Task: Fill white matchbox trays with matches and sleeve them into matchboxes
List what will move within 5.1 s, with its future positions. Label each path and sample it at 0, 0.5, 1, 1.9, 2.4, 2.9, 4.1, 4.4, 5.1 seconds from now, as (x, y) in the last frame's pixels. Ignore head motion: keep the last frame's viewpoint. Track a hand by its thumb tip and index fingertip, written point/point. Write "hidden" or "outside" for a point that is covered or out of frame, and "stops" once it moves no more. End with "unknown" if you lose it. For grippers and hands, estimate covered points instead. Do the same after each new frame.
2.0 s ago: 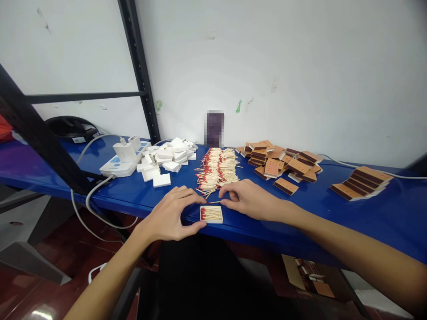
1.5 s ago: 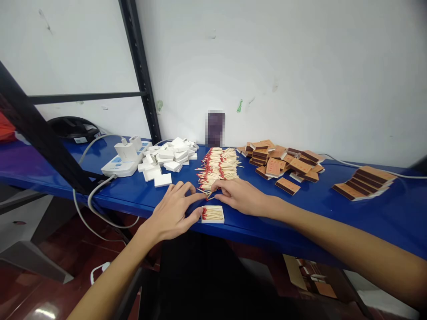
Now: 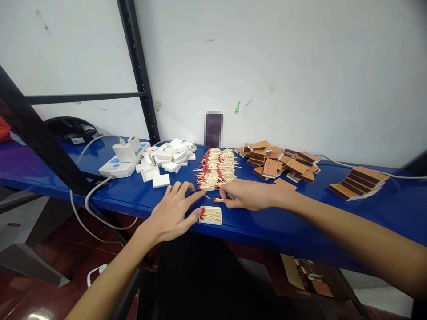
white matchbox tray: (211, 215) (211, 216) (211, 214) (210, 214) (210, 214) (210, 214) (215, 208) (216, 206) (210, 211)
small bunch of red-tipped matches: (220, 200) (211, 212) hidden hidden hidden hidden hidden hidden hidden
small bunch of red-tipped matches: hidden hidden hidden (207, 188) (212, 195) (209, 213) hidden hidden hidden
left hand: (203, 209)/(209, 192) (202, 223)/(205, 203) (205, 224)/(209, 203) (208, 229)/(205, 195) (208, 232)/(206, 194) (209, 227)/(205, 201) (206, 214)/(208, 199) (206, 216)/(208, 199) (206, 219)/(206, 208)
right hand: (228, 203)/(229, 205) (220, 218)/(221, 219) (218, 205)/(216, 206) (211, 189)/(213, 191) (216, 200)/(219, 203) (217, 216)/(217, 216) (218, 214)/(217, 204) (219, 214)/(219, 205) (213, 219)/(211, 212)

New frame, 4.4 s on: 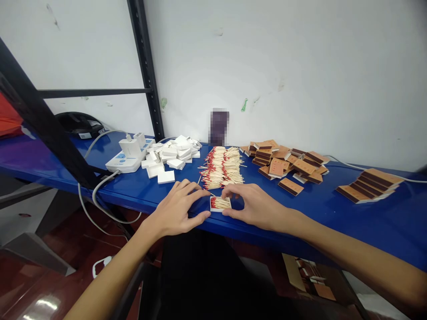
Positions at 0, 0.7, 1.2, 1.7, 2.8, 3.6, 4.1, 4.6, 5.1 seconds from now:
white matchbox tray: (221, 204) (215, 209) stops
small bunch of red-tipped matches: hidden hidden hidden hidden (209, 193) (209, 195) (222, 200) (214, 207) hidden
left hand: (210, 213)/(213, 197) (210, 216)/(210, 206) (209, 217)/(210, 209) (206, 216)/(207, 207) (196, 195)/(201, 190) (193, 191)/(199, 193) (202, 192)/(202, 197) (207, 202)/(211, 194) (210, 217)/(213, 201)
right hand: (223, 213)/(223, 203) (217, 217)/(216, 210) (219, 208)/(221, 213) (215, 195)/(217, 197) (218, 194)/(215, 197) (218, 195)/(216, 197) (233, 205)/(234, 207) (224, 210)/(227, 211) (229, 199)/(229, 202)

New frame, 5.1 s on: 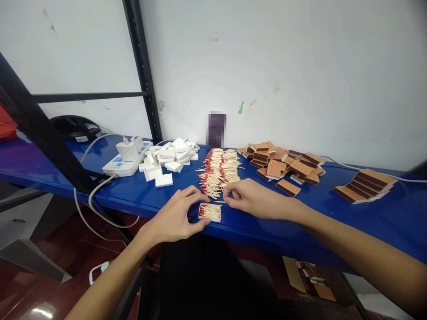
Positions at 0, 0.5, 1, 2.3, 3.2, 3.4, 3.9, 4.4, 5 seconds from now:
white matchbox tray: (210, 212) (210, 212) (211, 213) (215, 212) (215, 212) (215, 212) (217, 212) (218, 212) (218, 217)
left hand: (209, 220)/(211, 203) (209, 212)/(208, 199) (203, 205)/(209, 200) (212, 206)/(210, 199) (197, 201)/(199, 204) (198, 199)/(199, 208) (206, 209)/(201, 207) (212, 222)/(207, 206) (212, 225)/(208, 209)
right hand: (228, 201)/(228, 204) (220, 203)/(222, 206) (222, 205)/(225, 209) (225, 200)/(227, 197) (212, 198)/(214, 205) (207, 198)/(214, 203) (211, 198)/(218, 198) (222, 199)/(222, 204) (226, 209)/(226, 212)

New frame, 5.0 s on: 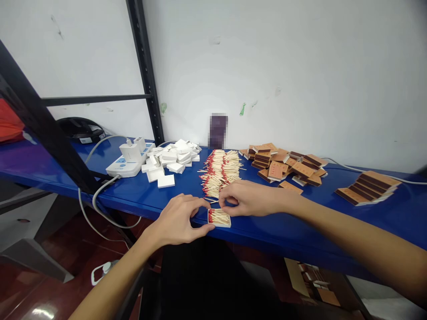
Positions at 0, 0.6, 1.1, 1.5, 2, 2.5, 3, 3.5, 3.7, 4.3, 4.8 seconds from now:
left hand: (213, 226)/(209, 210) (214, 226)/(208, 210) (205, 202)/(209, 202) (211, 199)/(210, 203) (208, 199)/(203, 203) (212, 205)/(207, 208) (218, 214)/(215, 208) (216, 223)/(214, 214) (216, 223)/(214, 212) (215, 221)/(214, 214) (213, 219)/(215, 211)
right hand: (228, 211)/(227, 213) (227, 202)/(227, 205) (225, 202)/(227, 205) (230, 212)/(230, 214) (236, 206)/(240, 208) (228, 219)/(230, 215) (226, 226)/(222, 215) (229, 221)/(219, 214) (230, 221)/(219, 214) (233, 222)/(228, 220) (231, 221)/(221, 214)

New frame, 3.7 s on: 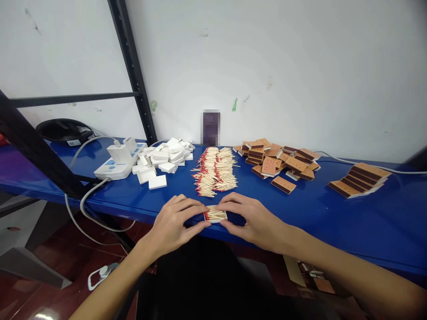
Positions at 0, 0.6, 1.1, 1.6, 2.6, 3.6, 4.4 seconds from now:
orange-brown matchbox sleeve: (284, 185) (284, 185) (284, 185) (284, 185) (272, 193) (232, 212) (229, 217)
left hand: (208, 223)/(207, 212) (208, 222)/(206, 214) (205, 220)/(208, 212) (203, 219)/(209, 213) (203, 219)/(210, 211) (203, 222)/(215, 211) (203, 224)/(216, 210)
right hand: (222, 221)/(212, 214) (226, 221)/(220, 219) (224, 221)/(213, 214) (226, 227)/(212, 216) (275, 199)/(277, 200) (237, 219)/(234, 210) (232, 227)/(229, 214)

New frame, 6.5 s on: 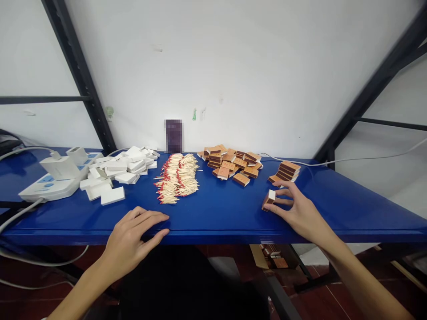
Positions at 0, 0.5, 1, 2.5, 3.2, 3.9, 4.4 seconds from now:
orange-brown matchbox sleeve: (269, 201) (280, 179) (275, 178) (269, 183) stops
white matchbox tray: (113, 196) (113, 196) (113, 196) (167, 218) (171, 224) stops
small bunch of red-tipped matches: hidden hidden hidden hidden (180, 202) (170, 225) (167, 225)
left hand: (166, 230)/(168, 219) (164, 229)/(168, 221) (162, 229)/(169, 222) (161, 226)/(165, 210) (146, 195)/(150, 196) (150, 222)/(161, 212) (151, 208)/(156, 207)
right hand: (265, 204)/(272, 187) (280, 181)/(279, 179) (273, 180)/(274, 178) (177, 204)/(179, 208) (185, 204)/(186, 207) (179, 226)/(182, 228) (176, 230)/(174, 224)

